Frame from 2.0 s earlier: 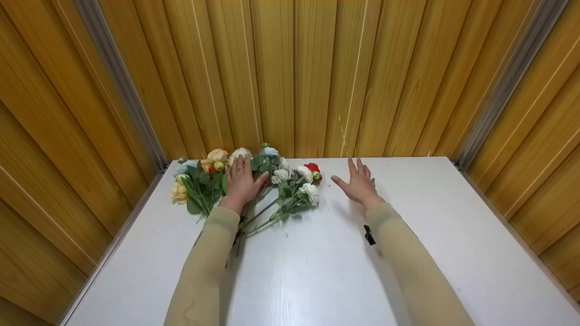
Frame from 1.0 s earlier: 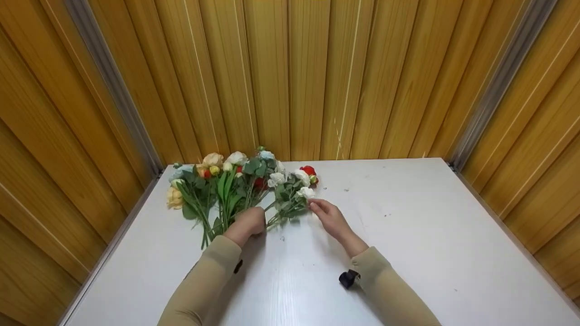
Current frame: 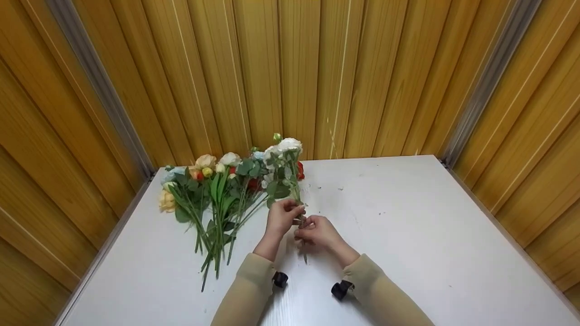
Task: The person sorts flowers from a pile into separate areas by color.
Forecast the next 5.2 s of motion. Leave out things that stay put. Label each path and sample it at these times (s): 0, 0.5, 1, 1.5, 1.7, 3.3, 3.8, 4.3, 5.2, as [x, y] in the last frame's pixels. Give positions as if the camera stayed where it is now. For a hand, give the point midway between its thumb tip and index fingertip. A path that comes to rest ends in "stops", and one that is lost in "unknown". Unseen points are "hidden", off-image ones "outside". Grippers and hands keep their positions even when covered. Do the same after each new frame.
leafy white flower sprig: [294, 181] [294, 179] [320, 167] [355, 160] [369, 160] [441, 188] stops
light blue flower sprig: [244, 190] [244, 190] [244, 190] [244, 188] [245, 189] [250, 190] [251, 190] [251, 191] [266, 182]
left hand: [308, 210] [298, 205] [253, 205] [245, 216] [247, 218] [254, 218] [258, 217] [257, 215] [275, 207]
right hand: [302, 236] [307, 228] [328, 215] [359, 206] [373, 206] [457, 222] [466, 223] [465, 216] [374, 199]

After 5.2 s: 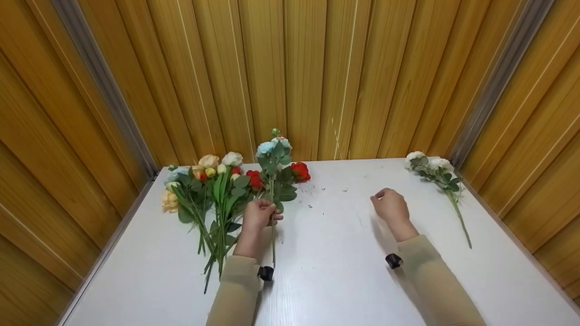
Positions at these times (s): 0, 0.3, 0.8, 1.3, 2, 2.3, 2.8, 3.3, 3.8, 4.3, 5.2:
light blue flower sprig: [272, 184] [289, 180] [306, 183] [311, 185] [364, 172] [382, 176] [396, 192] stops
red rose: [276, 198] [276, 198] [276, 198] [276, 198] [276, 198] [276, 198] [278, 200] [280, 202] [282, 204] [283, 193] [292, 184]
left hand: [279, 208] [295, 208] [316, 213] [315, 213] [261, 211] [258, 219] unknown
right hand: [379, 201] [339, 219] [313, 240] [322, 236] [373, 215] [397, 216] [419, 228] [420, 233] [421, 234] [422, 232] [355, 219]

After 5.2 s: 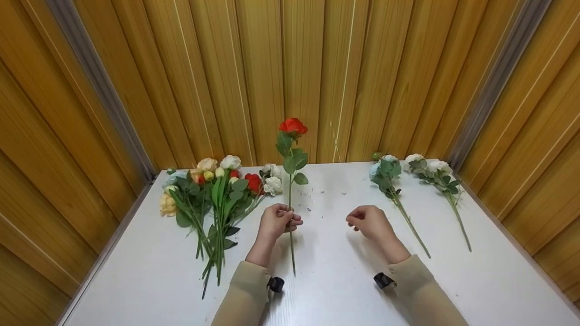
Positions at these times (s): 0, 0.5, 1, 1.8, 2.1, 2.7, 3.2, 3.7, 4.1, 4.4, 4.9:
red rose: [290, 187] [304, 188] [308, 191] [346, 198] [355, 204] [359, 205] stops
white flower sprig with bare stem: [254, 206] [254, 206] [254, 206] [254, 206] [253, 206] [258, 213] [260, 210] [271, 195] [266, 185] [269, 174] [272, 174]
left hand: [298, 215] [314, 217] [319, 220] [264, 208] [251, 214] [247, 227] [249, 227] [258, 214] [258, 209] [262, 200] [281, 200]
right hand: [353, 222] [317, 240] [319, 243] [360, 241] [370, 243] [374, 244] [375, 246] [373, 248] [373, 249] [372, 248] [356, 227]

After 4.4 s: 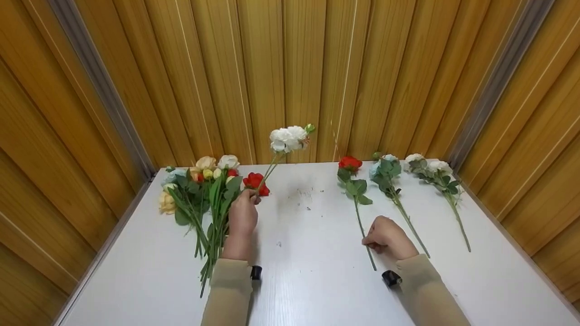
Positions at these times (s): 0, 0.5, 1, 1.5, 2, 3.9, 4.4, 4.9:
white flower sprig with bare stem: [268, 172] [272, 172] [294, 184] [305, 189] [325, 181] [432, 202] [426, 202] [425, 202]
left hand: [261, 198] [280, 199] [309, 209] [318, 214] [290, 206] [222, 226] stops
right hand: [371, 247] [355, 227] [321, 236] [320, 241] [339, 227] [450, 235] stops

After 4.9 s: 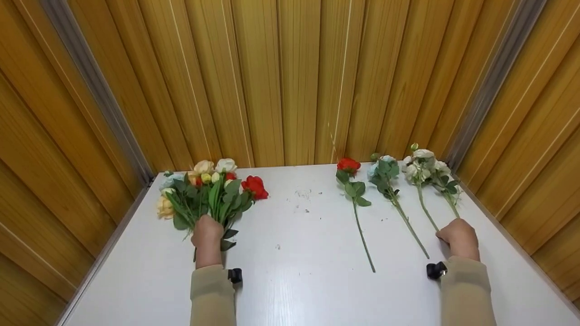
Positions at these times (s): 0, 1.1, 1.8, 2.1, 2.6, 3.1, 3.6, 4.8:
yellow tulip: [212, 209] [213, 209] [221, 197] [241, 194] [278, 191] [300, 202] [310, 210] [319, 215]
left hand: [220, 230] [218, 227] [232, 213] [250, 210] [288, 213] [311, 220] [269, 212] [224, 228]
right hand: [450, 239] [444, 237] [419, 210] [381, 210] [322, 233] [311, 245] [320, 244] [326, 241]

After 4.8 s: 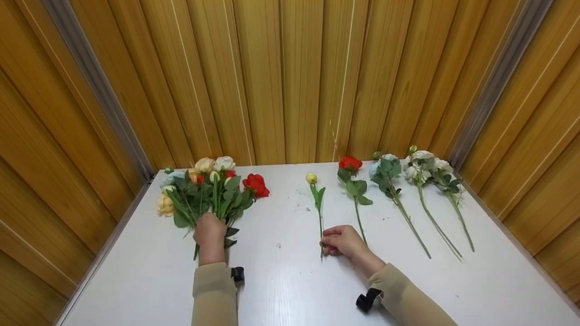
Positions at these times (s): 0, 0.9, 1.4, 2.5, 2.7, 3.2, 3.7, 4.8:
single white rose: [219, 207] [223, 205] [225, 195] [296, 192] [304, 193] [311, 193] [338, 178] [439, 171]
left hand: [225, 226] [230, 218] [232, 209] [306, 214] [315, 218] [308, 217] [262, 210] [227, 227]
right hand: [327, 240] [329, 240] [329, 238] [312, 241] [314, 242] [320, 239] [346, 221] [445, 206]

